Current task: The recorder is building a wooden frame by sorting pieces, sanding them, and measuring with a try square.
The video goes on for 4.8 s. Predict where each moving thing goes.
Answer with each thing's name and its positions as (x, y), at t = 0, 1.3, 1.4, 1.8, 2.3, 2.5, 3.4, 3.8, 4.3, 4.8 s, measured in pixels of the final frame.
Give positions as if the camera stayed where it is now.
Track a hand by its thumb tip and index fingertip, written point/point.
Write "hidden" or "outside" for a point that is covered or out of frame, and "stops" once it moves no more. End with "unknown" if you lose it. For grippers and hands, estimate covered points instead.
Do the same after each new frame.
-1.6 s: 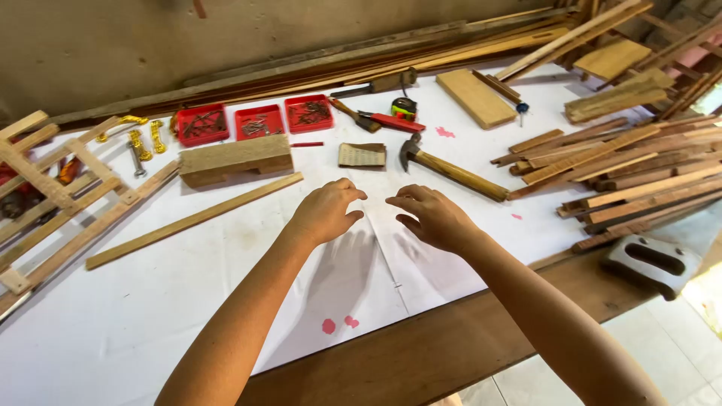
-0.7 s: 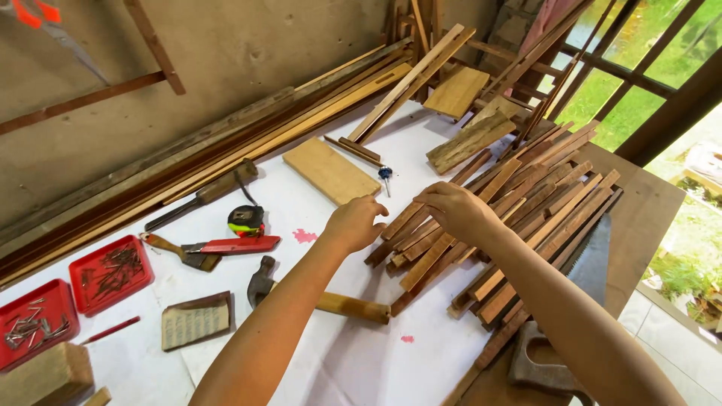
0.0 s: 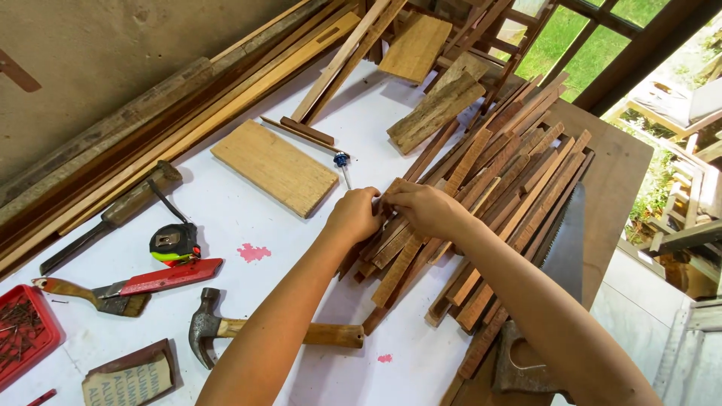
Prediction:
short pale wood piece: (394, 192) (391, 192) (391, 195) (378, 195) stops
thin flat wooden slat: (394, 246) (394, 246) (394, 246) (394, 246) (407, 222) (405, 222) (414, 207) (407, 197) (399, 207) (347, 264)
left hand: (379, 216)/(377, 199) (367, 204)/(383, 192) (371, 208)/(384, 199) (388, 235)/(384, 220) (390, 242)/(381, 218) (384, 234)/(386, 215) (394, 233)/(380, 226) (383, 208)/(377, 207) (376, 230)/(381, 209) (326, 271)/(328, 263)
right hand: (395, 208)/(384, 200) (421, 181)/(414, 164) (420, 183)/(413, 172) (408, 231)/(397, 215) (432, 202)/(425, 202) (432, 213)/(414, 196) (442, 170)/(430, 171) (432, 173)/(422, 171) (420, 180)/(411, 179) (364, 254)/(359, 239)

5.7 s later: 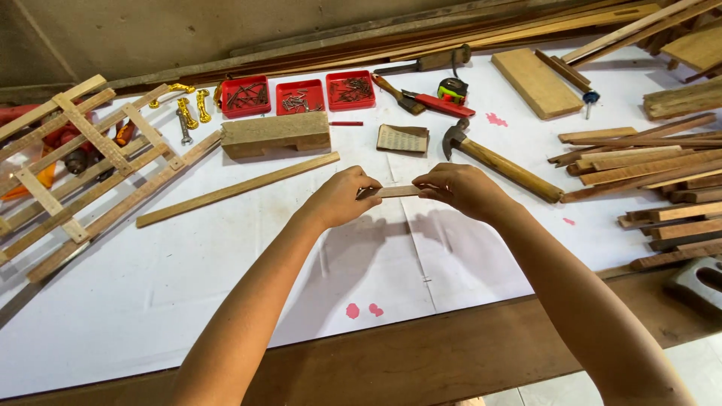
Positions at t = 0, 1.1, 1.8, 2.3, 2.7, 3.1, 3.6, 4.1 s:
thin flat wooden slat: (397, 192) (364, 213) (364, 213) (359, 210) (355, 209) (365, 204) (370, 203) (353, 204)
folded sandpaper: (403, 140) (393, 152) (389, 155) (382, 200) (374, 203) (393, 195) (408, 194) (369, 202)
left hand: (380, 201)/(378, 192) (382, 158)/(385, 130) (381, 170)/(388, 140) (370, 219)/(365, 186) (356, 213)/(356, 202) (356, 210)/(356, 204) (356, 210)/(356, 200) (353, 212)/(355, 195)
right hand: (420, 195)/(416, 184) (396, 146)/(388, 133) (395, 166)/(387, 145) (391, 212)/(377, 195) (376, 217)/(374, 207) (390, 206)/(392, 197) (406, 206)/(407, 197) (369, 219)/(367, 203)

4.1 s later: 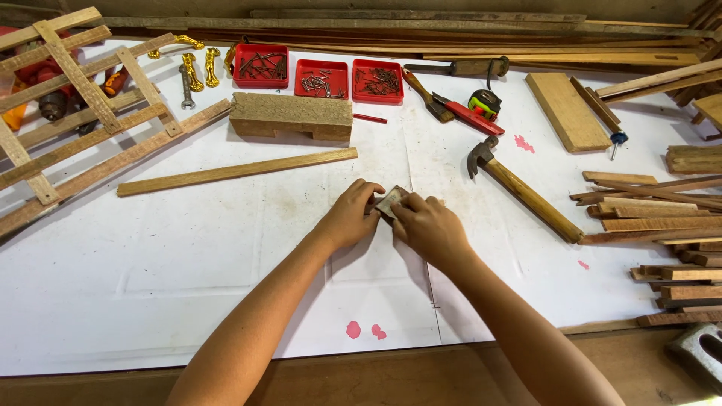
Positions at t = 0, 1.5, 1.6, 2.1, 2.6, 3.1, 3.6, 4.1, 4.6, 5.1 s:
thin flat wooden slat: (378, 204) (382, 207) (376, 211) (363, 207) (364, 204) (374, 204) (379, 203) (375, 208) (385, 210) (389, 210)
folded sandpaper: (394, 204) (388, 204) (388, 205) (378, 201) (379, 195) (354, 198) (355, 196) (401, 195) (362, 200) (364, 202)
left hand: (377, 213)/(382, 195) (377, 212)/(382, 193) (365, 212)/(366, 201) (342, 216)/(342, 201) stops
right hand: (395, 223)/(394, 206) (396, 219)/(397, 209) (395, 222)/(397, 211) (385, 223)/(379, 205) (387, 220)/(373, 202) (364, 221)/(351, 206) (363, 218)/(354, 203) (406, 221)/(398, 204) (370, 223)/(361, 205) (368, 224)/(361, 206)

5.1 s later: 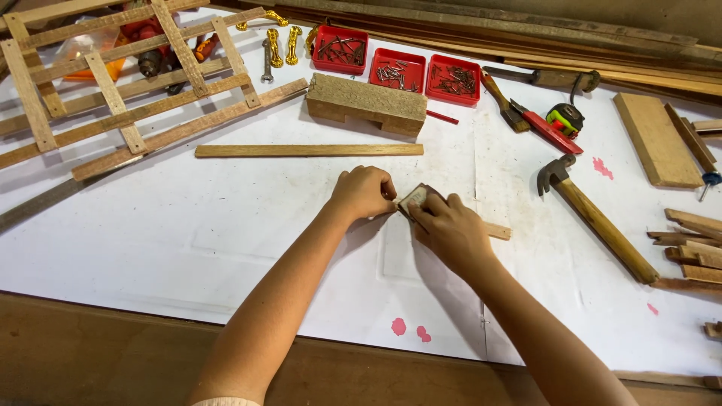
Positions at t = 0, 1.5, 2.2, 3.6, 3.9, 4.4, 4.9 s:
thin flat wooden slat: (440, 215) (453, 216) (441, 213) (431, 210) (421, 208) (421, 205) (416, 202)
folded sandpaper: (417, 203) (505, 200) (466, 208) (461, 206) (460, 203) (398, 194) (443, 204)
left hand: (394, 210)/(389, 200) (438, 225)/(430, 214) (448, 217)/(441, 206) (419, 215)/(424, 203) (397, 212)/(399, 200) (380, 202)/(397, 184) (376, 197)/(392, 173)
right hand: (418, 226)/(414, 206) (500, 223)/(500, 201) (458, 232)/(458, 211) (456, 227)/(455, 212) (459, 226)/(456, 210) (409, 220)/(398, 203) (454, 231)/(440, 212)

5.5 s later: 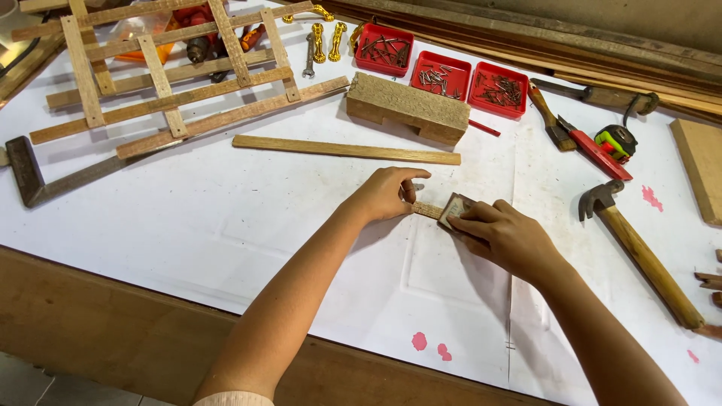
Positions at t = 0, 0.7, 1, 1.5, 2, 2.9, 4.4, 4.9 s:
thin flat wooden slat: (434, 213) (434, 212) (458, 221) (502, 230) (527, 253) (514, 252) (517, 248) (497, 241)
folded sandpaper: (457, 213) (456, 209) (513, 231) (559, 241) (573, 268) (541, 251) (485, 226) (536, 242)
left hand: (409, 212)/(430, 178) (411, 208)/(425, 200) (412, 208)/(423, 206) (493, 228)/(494, 226) (532, 261)/(533, 250) (533, 262)/(525, 249) (465, 236)/(490, 183) (470, 228)/(487, 219)
right hand: (465, 243)/(450, 221) (462, 241)/(449, 220) (517, 260)/(506, 237) (571, 269)/(564, 243) (581, 299)/(580, 276) (546, 274)/(544, 259) (491, 257)/(486, 237) (534, 268)/(532, 248)

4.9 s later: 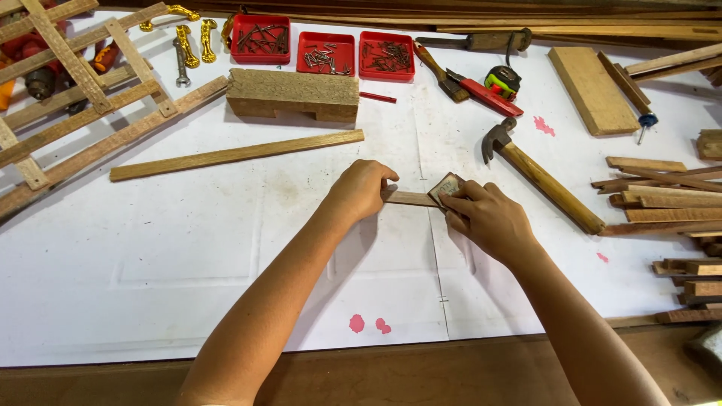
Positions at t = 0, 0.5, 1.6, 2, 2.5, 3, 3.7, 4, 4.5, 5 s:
thin flat wooden slat: (415, 200) (414, 198) (372, 196) (394, 196) (400, 214) stops
folded sandpaper: (448, 191) (449, 185) (404, 188) (439, 191) (444, 139) (439, 140) (434, 144) stops
red utility knife: (485, 95) (485, 95) (485, 95) (485, 95) (485, 95) (485, 95) (479, 93) (483, 92) (469, 76) (468, 75)
left hand: (382, 195)/(396, 182) (395, 202)/(397, 193) (343, 201)/(356, 194) (380, 203)/(373, 182) (429, 128)/(427, 106) (425, 119)/(429, 96) (459, 108)/(452, 82) (453, 112)/(445, 68) (447, 119)/(446, 102) (437, 109)/(445, 86)
right hand: (446, 217)/(440, 198) (450, 210)/(446, 193) (405, 215)/(396, 198) (442, 217)/(437, 197) (468, 130)/(469, 109) (458, 122)/(458, 113) (474, 107)/(475, 87) (477, 109)/(480, 96) (458, 90)/(472, 83) (455, 95)/(464, 85)

